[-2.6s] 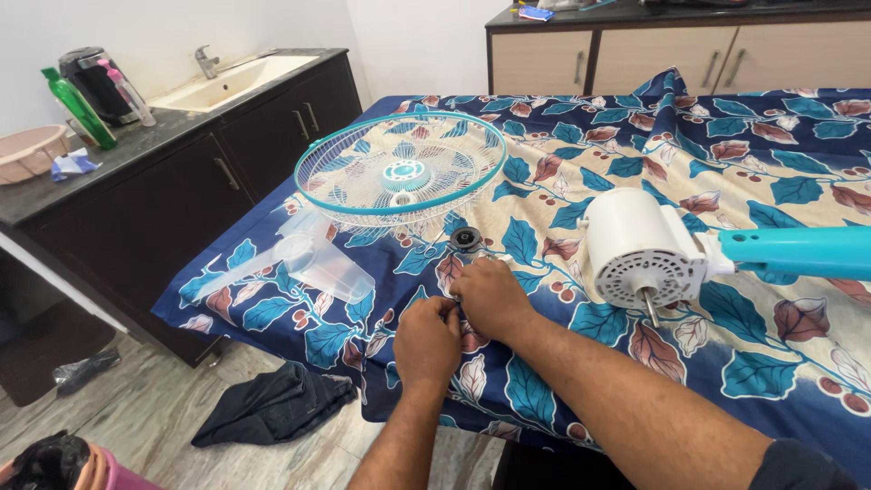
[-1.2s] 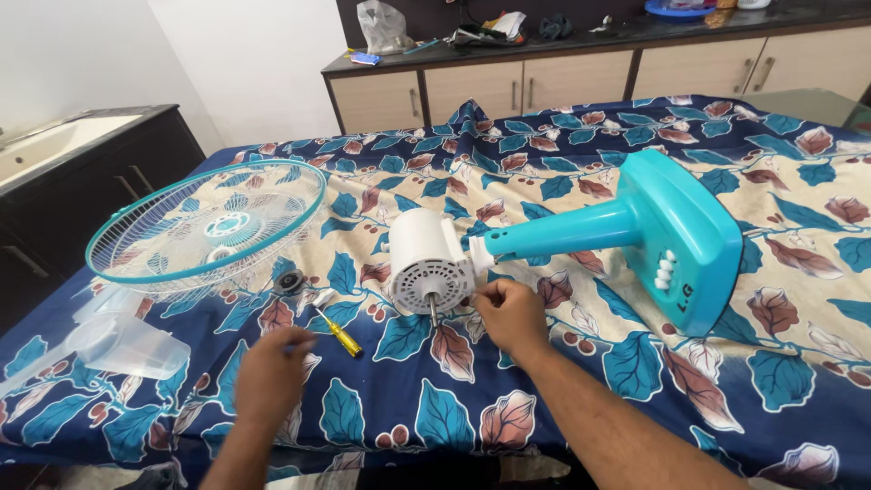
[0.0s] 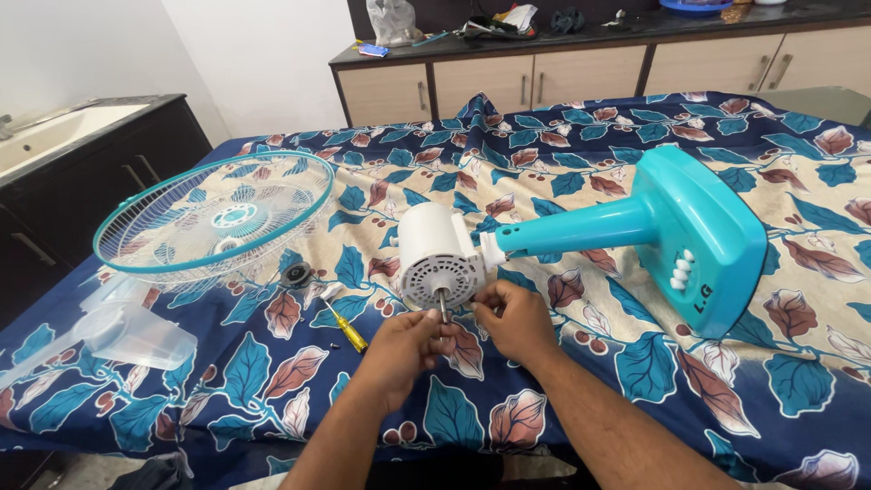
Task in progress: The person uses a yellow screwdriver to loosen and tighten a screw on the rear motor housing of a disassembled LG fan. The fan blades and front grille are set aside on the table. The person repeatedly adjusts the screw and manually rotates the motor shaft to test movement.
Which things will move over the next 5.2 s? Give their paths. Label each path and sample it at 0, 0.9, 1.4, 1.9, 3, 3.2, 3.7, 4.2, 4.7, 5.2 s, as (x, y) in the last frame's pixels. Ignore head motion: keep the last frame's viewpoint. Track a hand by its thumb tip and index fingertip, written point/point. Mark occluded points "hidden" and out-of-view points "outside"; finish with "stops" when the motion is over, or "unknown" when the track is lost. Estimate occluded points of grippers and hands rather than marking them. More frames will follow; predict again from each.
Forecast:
left hand: (434, 316)/(446, 324) (439, 307)/(448, 272) (438, 305)/(448, 274) (410, 294)/(420, 282) (435, 299)/(438, 267) stops
right hand: (473, 306)/(479, 301) (454, 297)/(454, 291) (454, 287)/(452, 287) (458, 280)/(457, 280) (442, 272)/(451, 269) stops

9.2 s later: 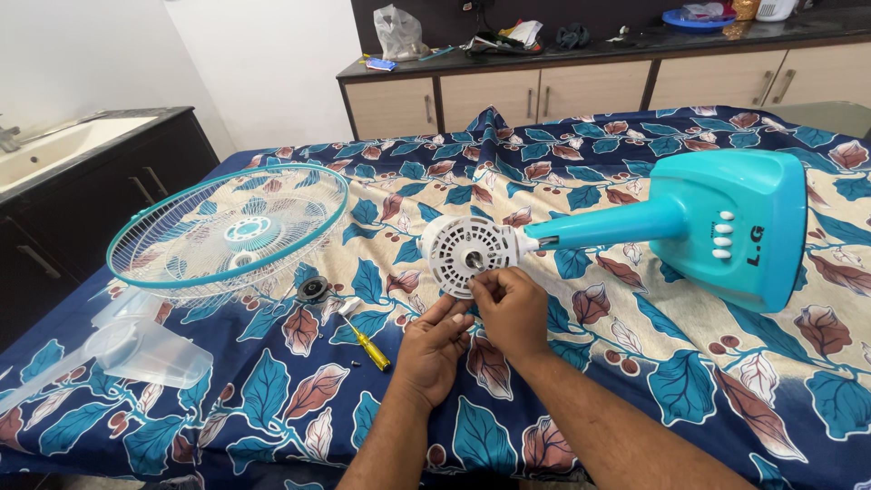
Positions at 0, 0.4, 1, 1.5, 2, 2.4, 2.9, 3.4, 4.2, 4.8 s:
yellow screwdriver: (369, 346) (369, 346) (369, 346) (357, 337) (354, 350) (384, 338) (474, 341) (474, 332) (472, 328) (479, 320)
left hand: (460, 318)/(465, 290) (461, 319)/(466, 288) (444, 314)/(462, 301) (432, 334)/(411, 344) (462, 331)/(454, 301) (432, 306)/(458, 293) (455, 309)/(459, 295) stops
right hand: (473, 283)/(479, 284) (471, 279)/(478, 280) (436, 315)/(450, 316) (364, 389)/(373, 369) (394, 376)/(398, 354) (404, 351)/(400, 326) (472, 362)/(469, 355) (471, 354)/(472, 344) (484, 333)/(468, 326) (480, 329)/(471, 323)

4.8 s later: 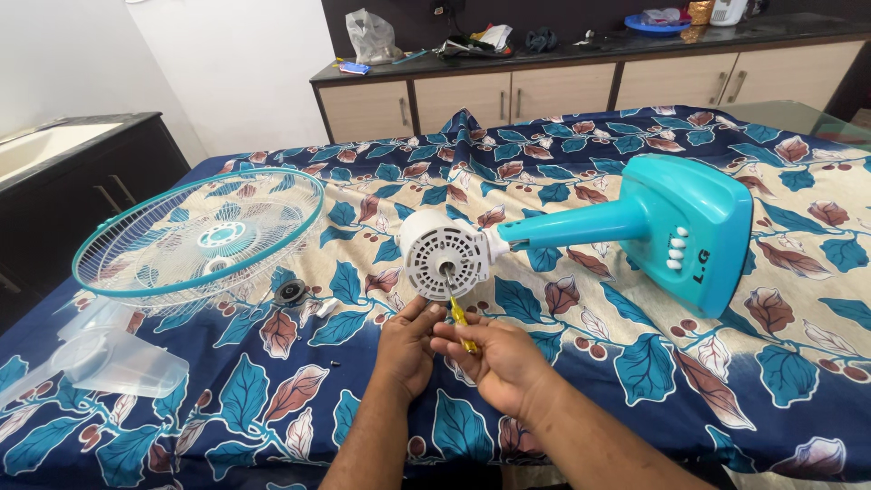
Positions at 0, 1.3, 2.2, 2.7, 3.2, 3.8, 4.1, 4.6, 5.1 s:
right hand: (461, 325)/(452, 320) (455, 303)/(458, 313) (462, 305)/(461, 322) (468, 304)/(455, 318) stops

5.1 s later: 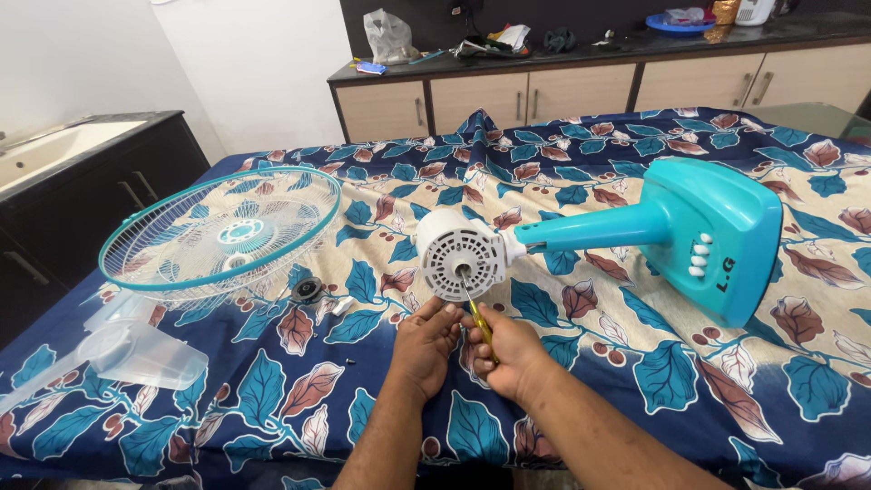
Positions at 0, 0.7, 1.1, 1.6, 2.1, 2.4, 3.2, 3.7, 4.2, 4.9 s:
left hand: (450, 308)/(454, 296) (451, 307)/(454, 294) (450, 308)/(454, 293) (449, 308)/(453, 294) (450, 308)/(454, 292) (451, 308)/(456, 293) (451, 308)/(456, 292) (453, 308)/(456, 291) (440, 305)/(445, 306) (430, 330)/(425, 316)
right hand: (482, 305)/(471, 322) (474, 310)/(476, 327) (469, 310)/(467, 321) (469, 309)/(471, 324) (471, 310)/(472, 325) (477, 304)/(467, 323) (475, 298)/(463, 312) (467, 297)/(464, 312) (474, 328)/(487, 329) (477, 340)/(485, 332)

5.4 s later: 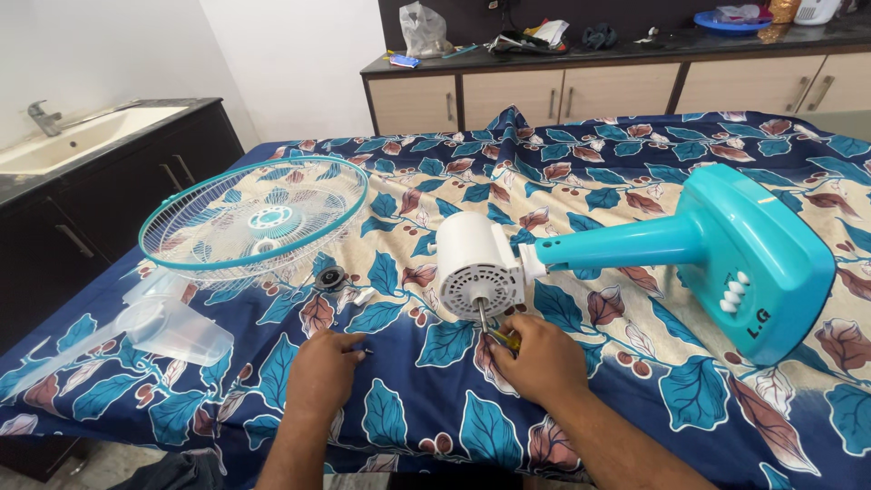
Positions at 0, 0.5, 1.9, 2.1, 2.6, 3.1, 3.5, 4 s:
teal and white LG fan body: (642, 242) (642, 242) (642, 242) (642, 242) (642, 242) (651, 236) (658, 222) (664, 225)
yellow screwdriver: (499, 338) (498, 353) (443, 353) (342, 307) (329, 325) stops
left hand: (360, 354)/(361, 337) (428, 350)/(426, 343) (404, 352)/(404, 351) (321, 340)/(316, 340) (347, 332)/(319, 316) (396, 288)/(422, 295) (494, 307)/(456, 273) (483, 293)/(476, 290)
right hand: (495, 347)/(506, 333) (492, 362)/(494, 348) (524, 310)/(531, 311) (519, 312)/(526, 314) (515, 313)/(522, 316) (497, 290)/(489, 312) (530, 253)/(518, 270) (523, 297)/(520, 306)

